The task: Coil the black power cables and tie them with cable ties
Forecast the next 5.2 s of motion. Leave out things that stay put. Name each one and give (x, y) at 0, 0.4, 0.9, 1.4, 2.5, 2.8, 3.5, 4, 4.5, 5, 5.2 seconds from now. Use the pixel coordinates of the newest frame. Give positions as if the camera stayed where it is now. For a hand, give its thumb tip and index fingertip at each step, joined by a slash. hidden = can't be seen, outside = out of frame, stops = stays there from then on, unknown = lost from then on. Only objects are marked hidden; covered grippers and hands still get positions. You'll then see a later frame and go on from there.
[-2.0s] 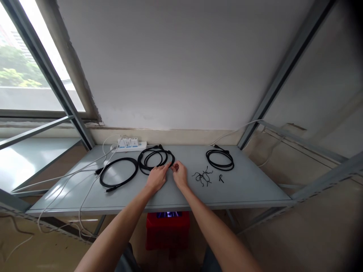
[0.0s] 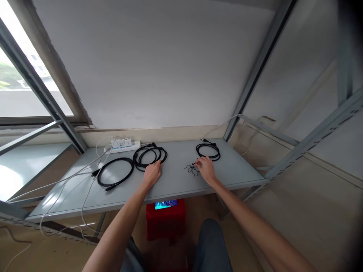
coiled black power cable: (153, 157) (154, 157) (153, 159) (164, 152) (175, 151) stops
left hand: (161, 165)/(161, 163) (162, 165)/(160, 165) (163, 165)/(158, 170) (171, 160)/(166, 163) (163, 167)/(164, 156) (143, 184)/(143, 170) unknown
right hand: (194, 162)/(195, 166) (195, 163)/(194, 166) (173, 184)/(172, 181) (173, 188)/(176, 186) (176, 183)/(177, 184) (175, 180)/(172, 175) (173, 181)/(168, 169) (173, 182)/(168, 169) unknown

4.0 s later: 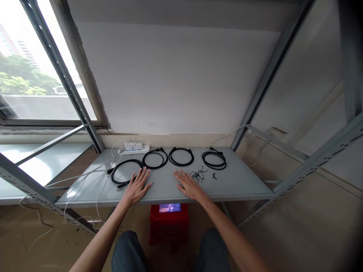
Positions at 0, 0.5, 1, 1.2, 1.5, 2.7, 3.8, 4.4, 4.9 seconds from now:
coiled black power cable: (181, 156) (181, 156) (181, 156) (181, 156) (181, 156) (181, 156) (180, 160) (180, 157) (169, 150)

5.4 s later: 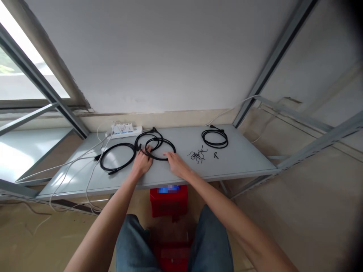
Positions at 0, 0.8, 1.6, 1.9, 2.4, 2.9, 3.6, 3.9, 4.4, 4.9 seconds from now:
black twist tie: (216, 155) (216, 155) (217, 155) (219, 155) (170, 157) (174, 147) (168, 153) (166, 155) (162, 160) hidden
left hand: (150, 156)/(152, 147) (167, 162)/(170, 150) (164, 158)/(166, 159) (164, 159)/(166, 160) (168, 160)/(166, 161) (167, 160)/(166, 162) (165, 164)/(173, 157) (165, 165)/(173, 158) (164, 162)/(169, 156) (173, 151)/(174, 153)
right hand: (170, 160)/(162, 158) (173, 161)/(163, 155) (216, 155)/(218, 151) (220, 155)/(218, 154) (174, 160)/(168, 157) (177, 149)/(173, 148) (168, 162)/(166, 162) (168, 161)/(166, 161) (168, 160)/(163, 158) (173, 159)/(170, 156)

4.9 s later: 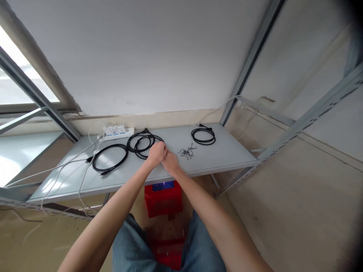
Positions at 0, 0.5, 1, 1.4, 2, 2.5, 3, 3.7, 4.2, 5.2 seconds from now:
left hand: (164, 149)/(165, 151) (164, 150)/(166, 151) (164, 153)/(166, 153) (166, 150)/(165, 153) (165, 152)/(165, 154) (165, 152)/(165, 153) (159, 147)/(162, 149) (158, 155)/(157, 156) (159, 156)/(158, 157) (155, 156)/(156, 150)
right hand: (164, 157)/(162, 154) (164, 156)/(161, 153) (164, 156)/(161, 154) (164, 157)/(161, 154) (164, 156)/(161, 155) (164, 157)/(161, 155) (166, 155)/(160, 149) (167, 149)/(164, 149) (163, 149)/(162, 153) (157, 153)/(156, 152)

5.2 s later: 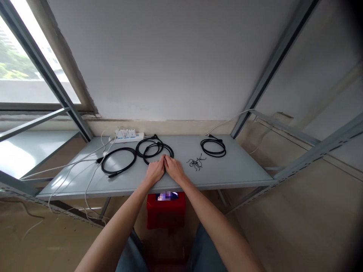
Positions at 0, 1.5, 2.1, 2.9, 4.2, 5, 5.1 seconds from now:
right hand: (165, 160)/(164, 160) (166, 160)/(166, 161) (166, 159)/(166, 162) (167, 160)/(165, 147) stops

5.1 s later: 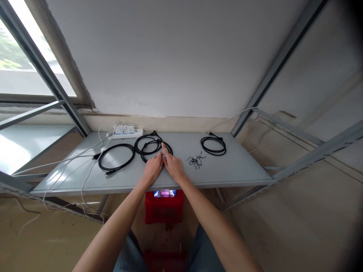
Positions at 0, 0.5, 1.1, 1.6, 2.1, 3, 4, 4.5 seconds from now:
right hand: (166, 158)/(163, 145) (165, 158)/(163, 144) (164, 160)/(160, 148) (165, 160)/(158, 150) (162, 163)/(158, 156) (168, 153)/(174, 159) stops

